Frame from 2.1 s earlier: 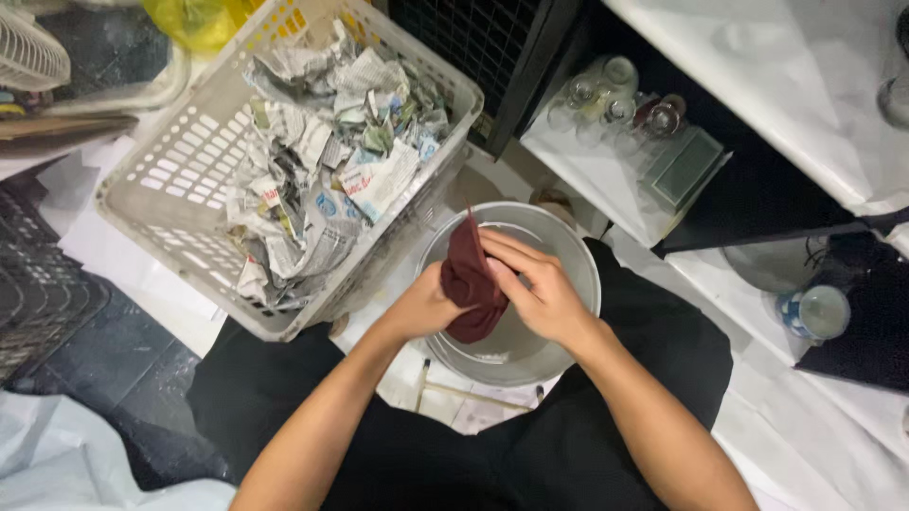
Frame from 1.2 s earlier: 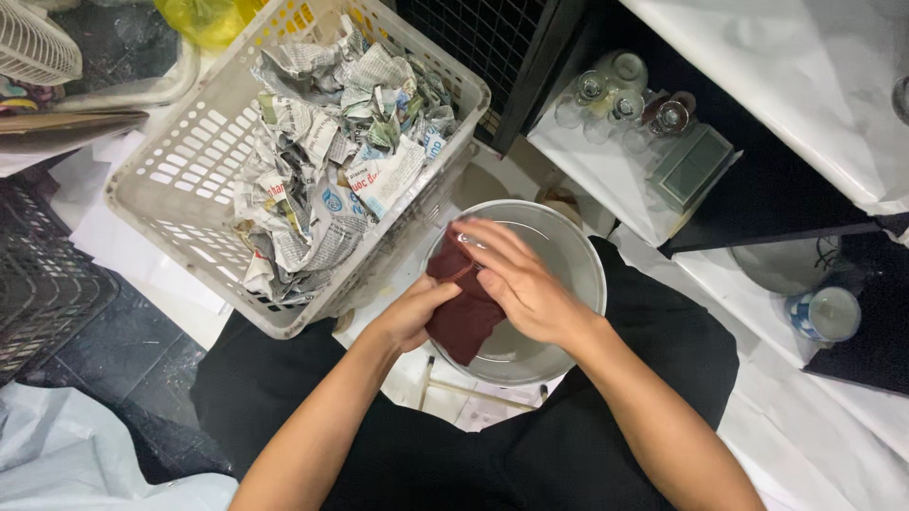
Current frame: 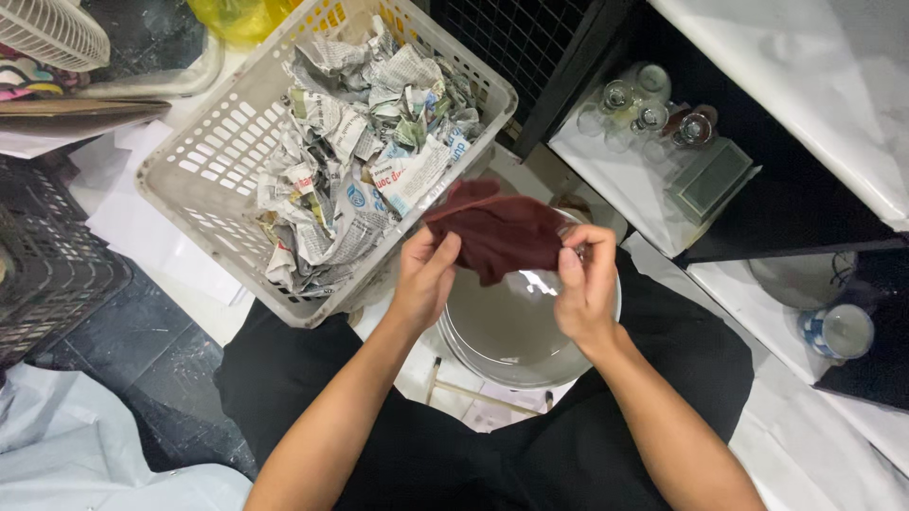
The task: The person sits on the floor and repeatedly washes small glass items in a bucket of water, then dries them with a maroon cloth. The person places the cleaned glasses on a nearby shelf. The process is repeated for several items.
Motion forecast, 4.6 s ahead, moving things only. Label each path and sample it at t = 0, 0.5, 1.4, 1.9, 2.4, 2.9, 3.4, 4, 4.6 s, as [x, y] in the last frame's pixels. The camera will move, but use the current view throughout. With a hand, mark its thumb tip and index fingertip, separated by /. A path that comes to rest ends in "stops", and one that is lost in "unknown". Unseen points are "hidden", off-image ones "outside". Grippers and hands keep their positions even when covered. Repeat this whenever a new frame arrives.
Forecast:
maroon cloth: [497, 231] [460, 239] [436, 263] [460, 282] [460, 292] [485, 298] [495, 285] [485, 262] [479, 260]
small stemmed glass: [571, 247] [523, 305] [442, 403] [539, 252] [526, 264] [520, 281] [510, 281] [495, 260] [496, 256]
left hand: [453, 236]/[465, 205] [405, 205]/[457, 176] [484, 240]/[487, 201] [514, 275]/[522, 229] [463, 259]/[510, 264] [430, 232]/[520, 292] [492, 304]/[497, 315] [505, 286]/[500, 277] [499, 285]/[503, 259]
right hand: [564, 253]/[569, 242] [499, 321]/[524, 301] [482, 400]/[504, 387] [593, 242]/[595, 241] [573, 242]/[570, 242] [561, 275]/[574, 274] [558, 255]/[555, 260] [535, 248]/[529, 262] [533, 252]/[537, 254]

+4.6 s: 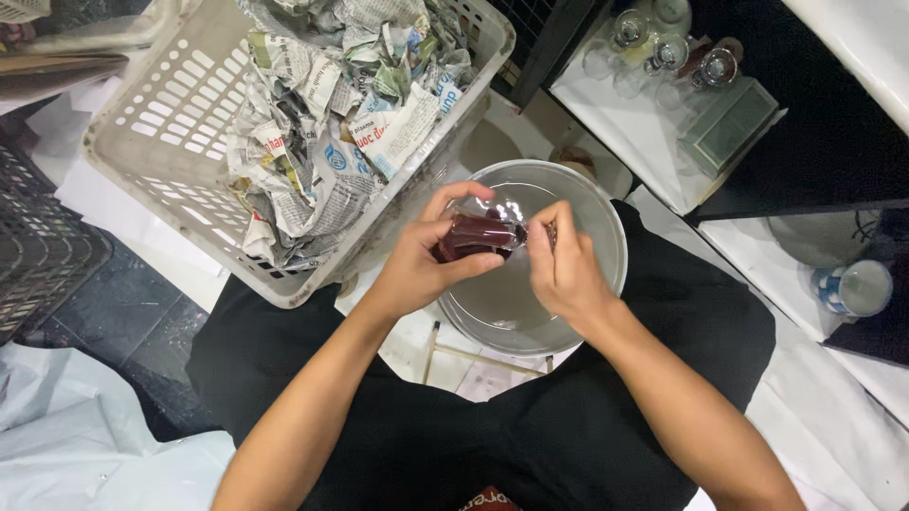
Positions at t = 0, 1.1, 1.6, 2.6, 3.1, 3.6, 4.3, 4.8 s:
maroon cloth: [473, 238] [474, 237] [481, 233] [462, 212] [494, 295] [491, 240] [448, 211] [491, 261]
small stemmed glass: [493, 233] [501, 237] [503, 227] [541, 227] [504, 285] [525, 246] [520, 223] [552, 213]
left hand: [496, 267]/[500, 237] [499, 263]/[506, 232] [503, 272]/[509, 223] [460, 226]/[473, 203] [489, 246]/[525, 245] [509, 292]/[507, 275] [438, 201]/[443, 174] [487, 237]/[497, 215]
right hand: [535, 228]/[539, 228] [522, 244]/[536, 224] [543, 210]/[540, 204] [586, 194]/[572, 218] [541, 242]/[537, 240] [547, 216]/[542, 202] [559, 209]/[549, 206] [561, 221]/[573, 184]

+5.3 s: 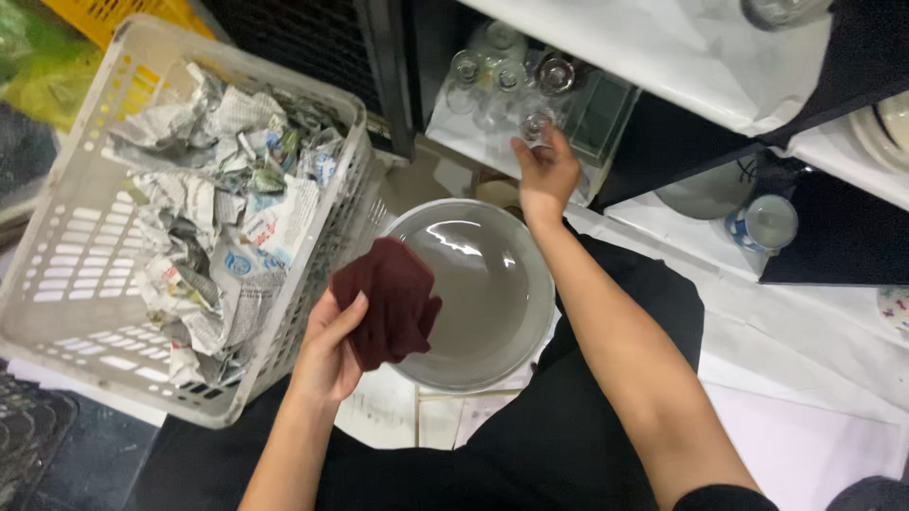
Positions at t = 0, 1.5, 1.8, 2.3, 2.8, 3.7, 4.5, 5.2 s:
maroon cloth: [386, 302] [295, 334] [230, 326] [260, 322] [251, 336] stops
tall glass with red mark: [781, 11] [781, 11] [781, 11] outside [685, 82] [449, 311] [448, 331] [460, 307]
left hand: [359, 296]/[369, 265] [207, 383]/[201, 287] [169, 292]/[178, 270] [254, 317]/[197, 306] [314, 304]/[283, 272] [454, 338]/[440, 308] [449, 353]/[429, 331] [474, 340]/[449, 317]
right hand: [516, 145]/[539, 125] [635, 147]/[724, 80] [673, 68]/outside [683, 15]/outside [591, 170]/[605, 158] [453, 348]/[453, 309] [459, 356]/[452, 334] [460, 297]/[463, 301]

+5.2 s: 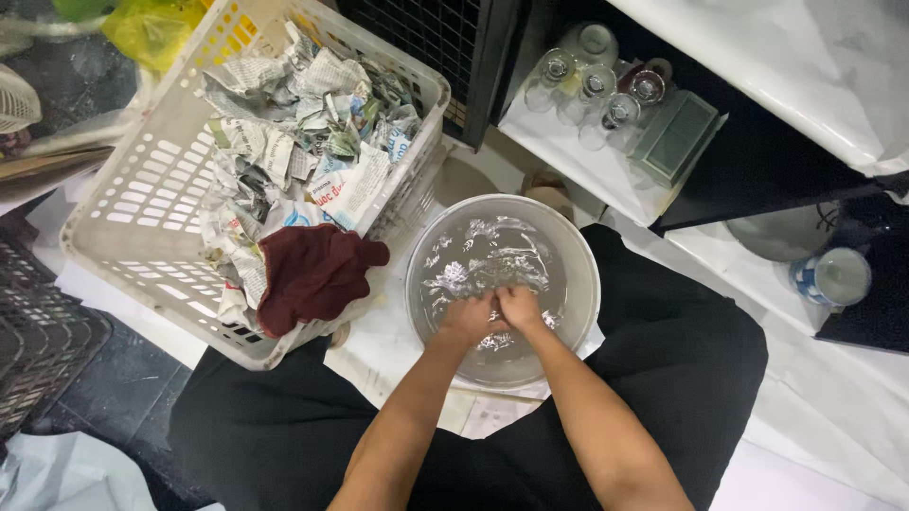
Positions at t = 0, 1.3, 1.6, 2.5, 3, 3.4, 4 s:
tall glass with red mark: [496, 295] [489, 301] [475, 297] [500, 300] [489, 315] [489, 308] [493, 290]
left hand: [509, 328]/[486, 301] [482, 279]/[484, 294] [472, 279]/[453, 285] [500, 291]/[484, 298] [481, 319]/[478, 296] [478, 314]/[474, 295] [478, 280]/[473, 291]
right hand: [499, 285]/[500, 289] [506, 283]/[498, 284] [486, 290]/[478, 300] [503, 270]/[504, 270] [481, 297]/[477, 305] [488, 294]/[480, 299] [507, 277]/[504, 292]

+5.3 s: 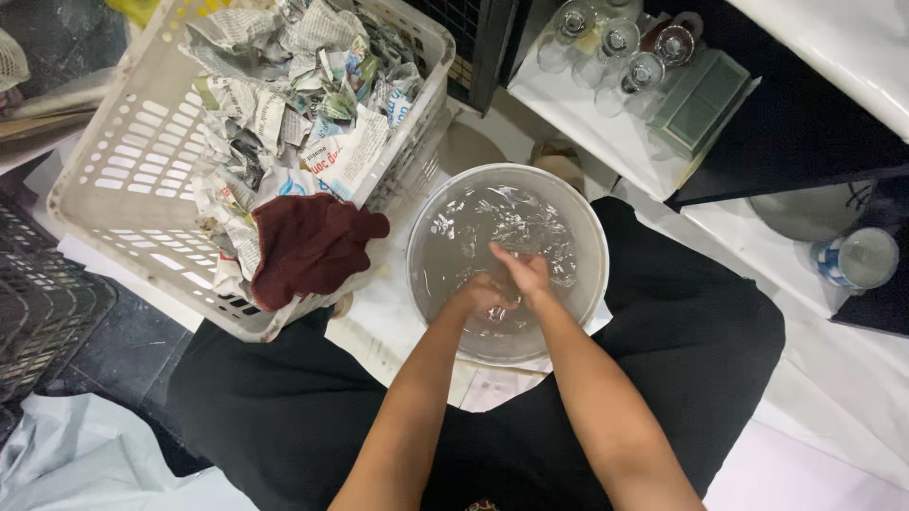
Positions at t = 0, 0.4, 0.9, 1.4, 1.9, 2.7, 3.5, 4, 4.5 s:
tall glass with red mark: [504, 281] [505, 247] [500, 272] [500, 235] [499, 263] [487, 242] [489, 274] [494, 276] [510, 262]
left hand: [512, 303]/[498, 286] [505, 276]/[497, 254] [511, 293]/[500, 284] [505, 260]/[496, 247] [505, 271]/[503, 275] [459, 294]/[469, 280] [453, 300]/[461, 295] [466, 315]/[464, 303] [459, 291]/[456, 263]
right hand: [494, 251]/[513, 253] [494, 237]/[509, 225] [493, 252]/[510, 250] [480, 234]/[509, 206] [487, 242]/[502, 241] [476, 243]/[505, 227] [504, 248]/[512, 254] [505, 255]/[518, 267] [511, 255]/[519, 258]

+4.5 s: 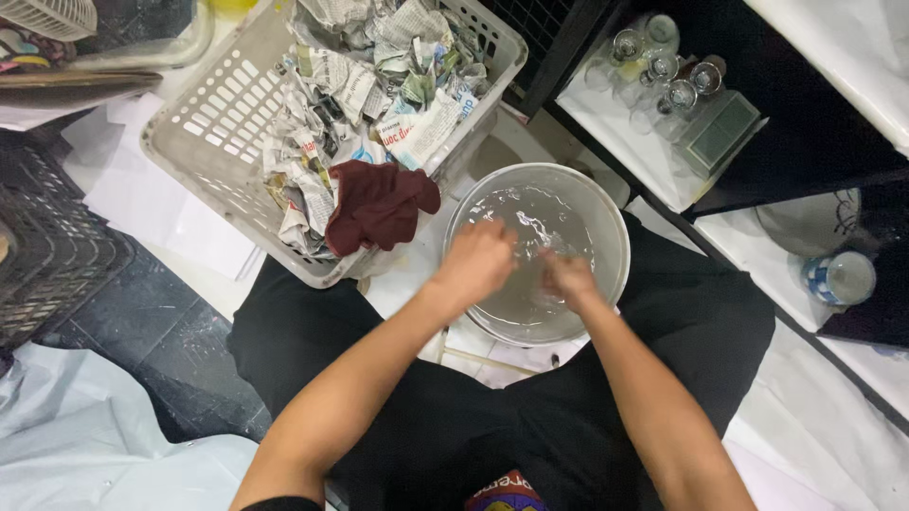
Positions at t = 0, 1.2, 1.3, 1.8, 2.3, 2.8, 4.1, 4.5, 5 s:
maroon cloth: [376, 204] [368, 184] [369, 186] [393, 179] [442, 207] [459, 186] [489, 251] [504, 266] [502, 266]
tall glass with red mark: [535, 258] [540, 248] [543, 250] [537, 246] [518, 221] [510, 185] [522, 222] [526, 243] [512, 245]
left hand: [509, 264]/[509, 238] [315, 144]/[300, 153] [318, 153]/[298, 159] [348, 130]/[348, 130] [413, 206]/[422, 158] [468, 198]/[468, 176] [496, 234]/[511, 237] [517, 242]/[528, 251] [500, 224]/[527, 240]
right hand: [539, 250]/[542, 256] [519, 245]/[534, 260] [518, 250]/[539, 262] [515, 234]/[532, 238] [530, 203]/[517, 167] [521, 187]/[522, 147] [528, 189]/[518, 198] [517, 197]/[507, 218] [527, 185]/[502, 206]

